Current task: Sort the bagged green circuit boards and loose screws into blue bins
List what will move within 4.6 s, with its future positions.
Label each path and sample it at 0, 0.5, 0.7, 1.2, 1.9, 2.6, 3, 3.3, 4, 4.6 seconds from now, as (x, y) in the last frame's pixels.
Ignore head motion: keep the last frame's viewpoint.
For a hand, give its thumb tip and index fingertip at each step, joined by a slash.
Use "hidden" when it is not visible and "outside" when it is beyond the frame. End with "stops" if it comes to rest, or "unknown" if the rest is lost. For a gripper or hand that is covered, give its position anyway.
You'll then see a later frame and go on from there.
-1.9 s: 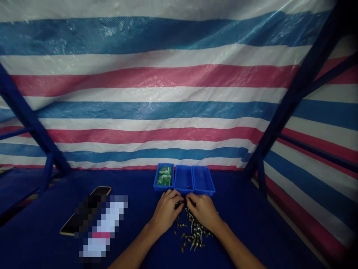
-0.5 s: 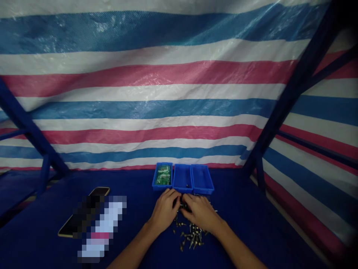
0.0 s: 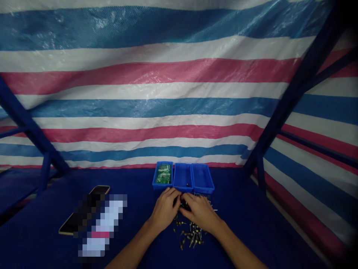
long silver screw: hidden hidden hidden hidden (181, 194) (186, 189) (187, 189) (188, 190) (191, 191) (189, 186)
right hand: (182, 208)/(181, 201) (183, 206)/(182, 204) (184, 204)/(183, 204) (184, 200)/(183, 201) (185, 197)/(185, 201) (189, 192)/(185, 189) (187, 194)/(183, 195) (188, 192)/(182, 192) (192, 183)/(192, 192) (192, 183)/(191, 189)

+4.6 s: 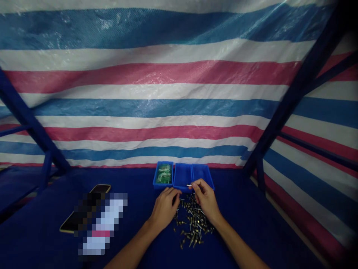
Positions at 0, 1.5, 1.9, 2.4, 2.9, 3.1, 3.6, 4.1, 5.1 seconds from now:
long silver screw: (190, 185) (195, 181) (203, 178) (200, 181) hidden hidden hidden hidden (200, 184)
right hand: (193, 183)/(192, 189) (199, 183)/(197, 185) (205, 179)/(205, 182) (202, 181)/(202, 186) (202, 181)/(201, 184) (202, 181)/(201, 184) (201, 182)/(200, 184) (201, 183)/(199, 184) (184, 207)/(181, 203)

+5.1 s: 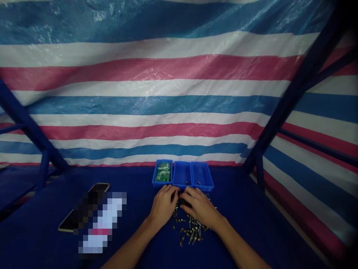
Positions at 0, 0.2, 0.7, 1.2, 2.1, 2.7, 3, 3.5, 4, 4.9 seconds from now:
right hand: (183, 204)/(181, 200) (183, 204)/(181, 201) (183, 204)/(181, 202) (184, 203)/(181, 201) (182, 199)/(184, 199) (185, 194)/(183, 196) (185, 193)/(184, 195) (186, 193)/(180, 192) (186, 193)/(178, 190) (188, 190)/(187, 194)

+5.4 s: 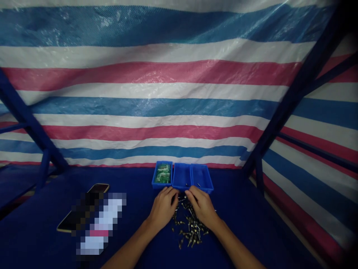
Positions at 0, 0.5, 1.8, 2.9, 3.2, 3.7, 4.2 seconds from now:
short dark screw: (186, 191) (187, 188) (188, 186) stops
right hand: (188, 191)/(190, 200) (189, 189)/(186, 192) (190, 185)/(189, 185) (193, 187)/(188, 185) (193, 186)/(189, 185) stops

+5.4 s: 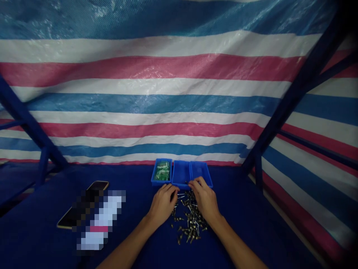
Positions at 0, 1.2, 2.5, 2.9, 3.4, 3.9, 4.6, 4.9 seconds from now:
right hand: (191, 184)/(188, 185) (178, 205)/(179, 197) (181, 205)/(181, 203) (181, 204)/(178, 199) (181, 202)/(181, 203) (182, 203)/(182, 201) (184, 194)/(180, 192) (186, 193)/(177, 188)

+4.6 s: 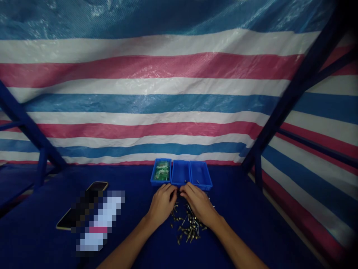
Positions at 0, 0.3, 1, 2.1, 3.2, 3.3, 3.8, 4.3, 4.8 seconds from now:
small dark screw: hidden (179, 188) (181, 188) (181, 191) (180, 192) (181, 191) (180, 188) (183, 187) (185, 183)
right hand: (183, 193)/(179, 192) (186, 193)/(177, 188) (185, 190)/(182, 192) (184, 195)/(181, 193) (184, 195)/(182, 194) (183, 195)/(181, 194) (185, 192)/(182, 192) (187, 188)/(185, 189) (190, 186)/(187, 184)

